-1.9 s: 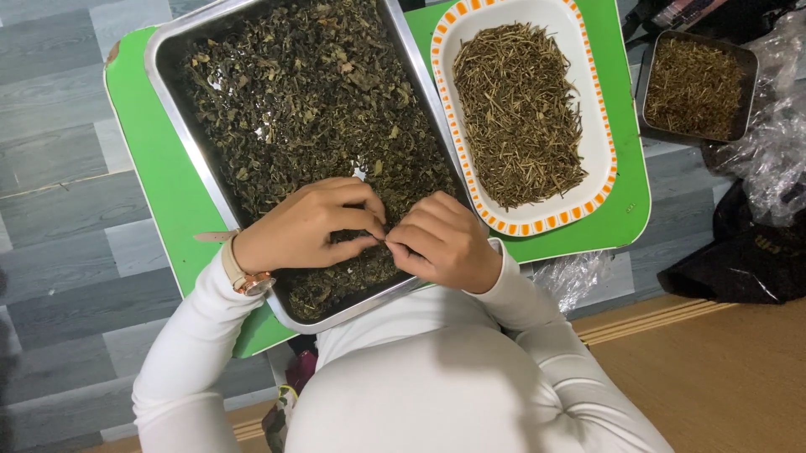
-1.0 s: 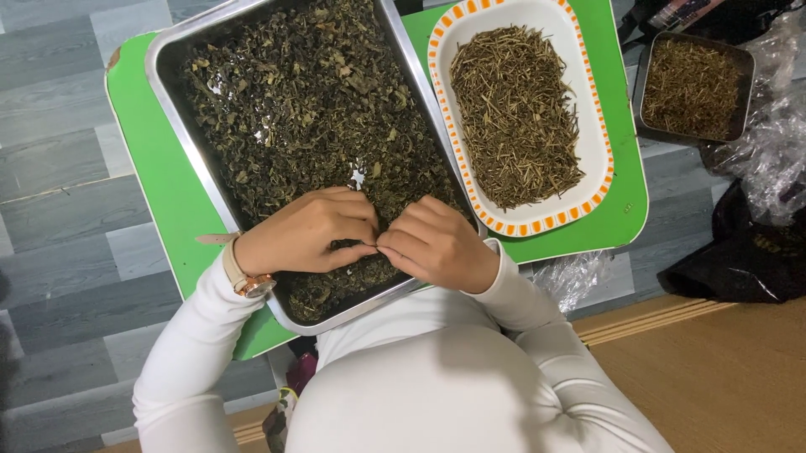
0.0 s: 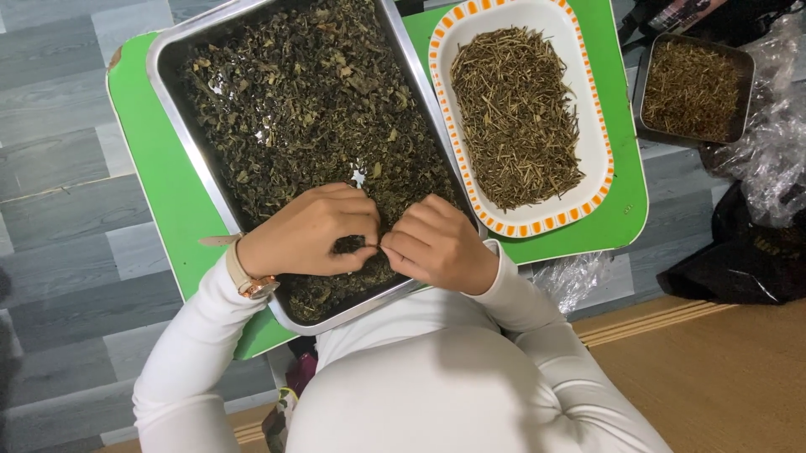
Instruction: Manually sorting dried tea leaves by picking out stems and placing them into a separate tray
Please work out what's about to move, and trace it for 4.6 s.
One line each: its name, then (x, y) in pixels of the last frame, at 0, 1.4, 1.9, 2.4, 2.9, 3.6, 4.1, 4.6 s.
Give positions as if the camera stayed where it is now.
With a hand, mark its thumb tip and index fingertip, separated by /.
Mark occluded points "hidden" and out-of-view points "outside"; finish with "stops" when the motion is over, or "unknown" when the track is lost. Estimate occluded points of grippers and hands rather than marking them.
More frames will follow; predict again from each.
left hand: (373, 248)/(370, 245) (335, 214)/(336, 208) (335, 215)/(332, 206) (335, 204)/(333, 199) (327, 200)/(343, 158) (336, 178)/(336, 166) (336, 184)/(342, 178) (328, 173)/(330, 169)
right hand: (381, 238)/(389, 247) (499, 154)/(508, 171) (454, 174)/(464, 184) (523, 148)/(528, 165) (507, 152)/(501, 142) (444, 182)/(436, 176) (436, 187)/(428, 179) (433, 190)/(425, 182)

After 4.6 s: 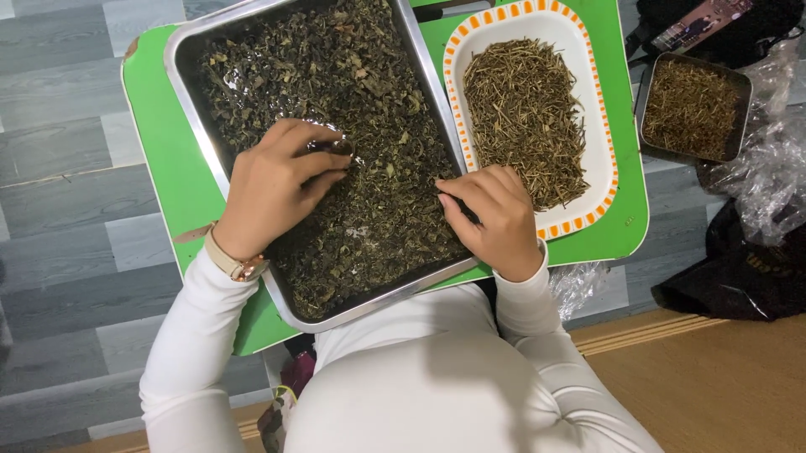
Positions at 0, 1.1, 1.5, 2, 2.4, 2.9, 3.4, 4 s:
left hand: (339, 171)/(341, 168) (354, 208)/(352, 201) (358, 199)/(353, 198) (355, 200)/(351, 201) (354, 205)/(352, 209) (355, 204)/(355, 210) (363, 198)/(366, 197) (387, 247)/(412, 224)

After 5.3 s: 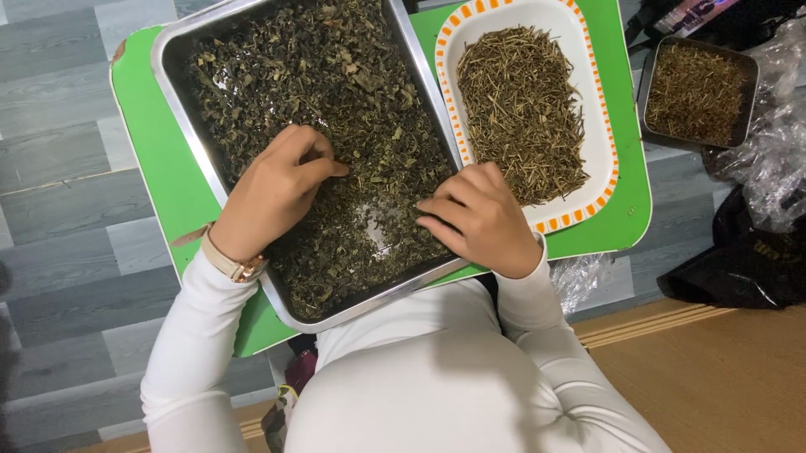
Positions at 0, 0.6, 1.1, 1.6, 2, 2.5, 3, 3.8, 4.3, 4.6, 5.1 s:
left hand: (321, 161)/(338, 171) (360, 195)/(364, 186) (362, 194)/(348, 203) (365, 199)/(350, 203) (356, 196)/(350, 203) (361, 213)/(359, 211) (378, 271)/(375, 253) (379, 271)/(379, 258) (380, 260)/(382, 252) (383, 247)/(379, 242) (375, 223)/(352, 222)
right hand: (418, 212)/(423, 208) (420, 205)/(423, 206) (421, 207)/(425, 206) (419, 206)/(425, 205) (418, 205)/(427, 205) (423, 209)/(428, 207) (391, 256)/(392, 242) (393, 261)/(394, 259) (395, 260)/(395, 257) (395, 254)/(395, 256) (473, 194)/(476, 210)

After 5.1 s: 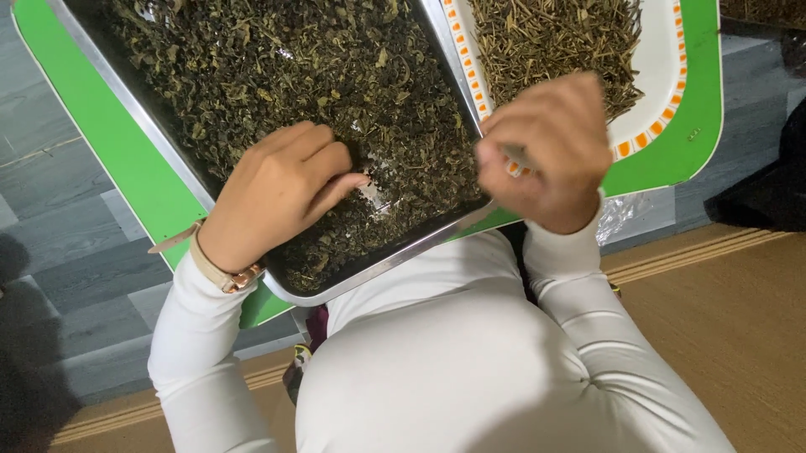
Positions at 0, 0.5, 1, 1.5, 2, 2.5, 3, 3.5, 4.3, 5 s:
left hand: (364, 174)/(335, 174) (404, 193)/(431, 108) (374, 147)/(401, 133) (326, 100)/(332, 104) (360, 157)/(363, 149) (377, 161)/(376, 158) (381, 172)/(383, 159) (380, 164)/(385, 158) (408, 162)/(385, 157) (399, 173)/(371, 173)
right hand: (487, 129)/(491, 151) (499, 88)/(519, 101) (489, 97)/(509, 101) (488, 99)/(504, 103) (482, 105)/(495, 106) (479, 107)/(496, 106) (469, 111)/(487, 110) (466, 116)/(482, 112) (462, 118)/(479, 120) (462, 120)/(477, 122)

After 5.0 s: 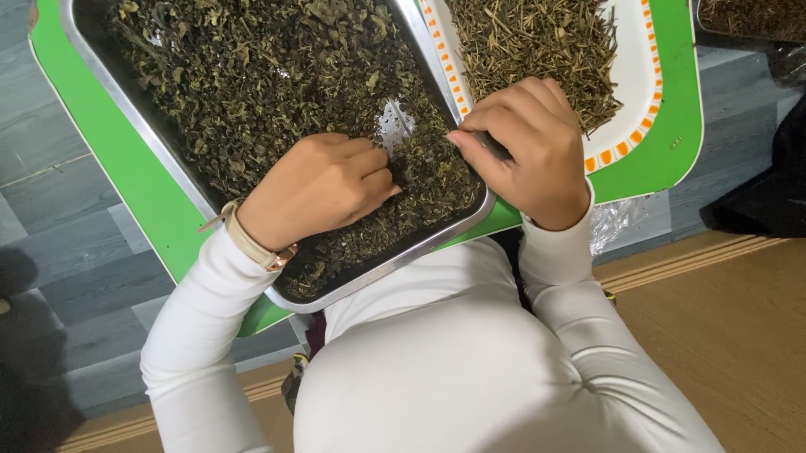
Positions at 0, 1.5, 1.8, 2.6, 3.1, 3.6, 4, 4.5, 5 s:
left hand: (393, 183)/(366, 183) (394, 179)/(374, 172) (393, 176)/(375, 167) (391, 180)/(385, 176) (394, 180)/(386, 174) (385, 213)/(391, 171) (373, 192)/(386, 179) (362, 175)/(370, 170) (373, 207)/(378, 193)
right hand: (451, 131)/(464, 132) (447, 135)/(462, 132) (446, 137)/(460, 137) (398, 180)/(408, 178) (408, 176)/(412, 180) (521, 88)/(526, 89) (527, 85)/(530, 76) (527, 86)/(529, 75) (518, 90)/(520, 81)

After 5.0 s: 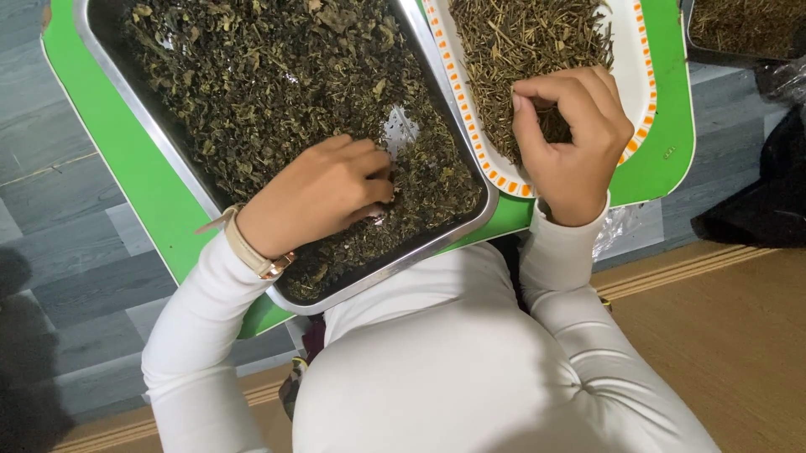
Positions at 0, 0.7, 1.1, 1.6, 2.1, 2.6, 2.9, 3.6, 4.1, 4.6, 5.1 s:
small dried tea stem: hidden hidden hidden hidden hidden (397, 178) (394, 184) (395, 181) (393, 188) (386, 191) (392, 194)
left hand: (374, 210)/(380, 196) (418, 226)/(448, 161) (387, 200)/(381, 166) (450, 156)/(443, 155) (395, 135)/(393, 129) (377, 182)/(382, 164) (384, 184)/(379, 170) (384, 180)/(387, 170) (384, 189)/(394, 181) (386, 195)/(393, 178) (386, 198)/(394, 185)
right hand: (518, 99)/(520, 90) (516, 101)/(516, 91) (515, 100)/(518, 91) (513, 101)/(516, 93) (513, 102)/(515, 95) (409, 180)/(410, 177) (403, 183)/(406, 183) (403, 177)/(402, 184) (402, 178)/(405, 188) (395, 179)/(389, 192) (394, 184)/(398, 195)

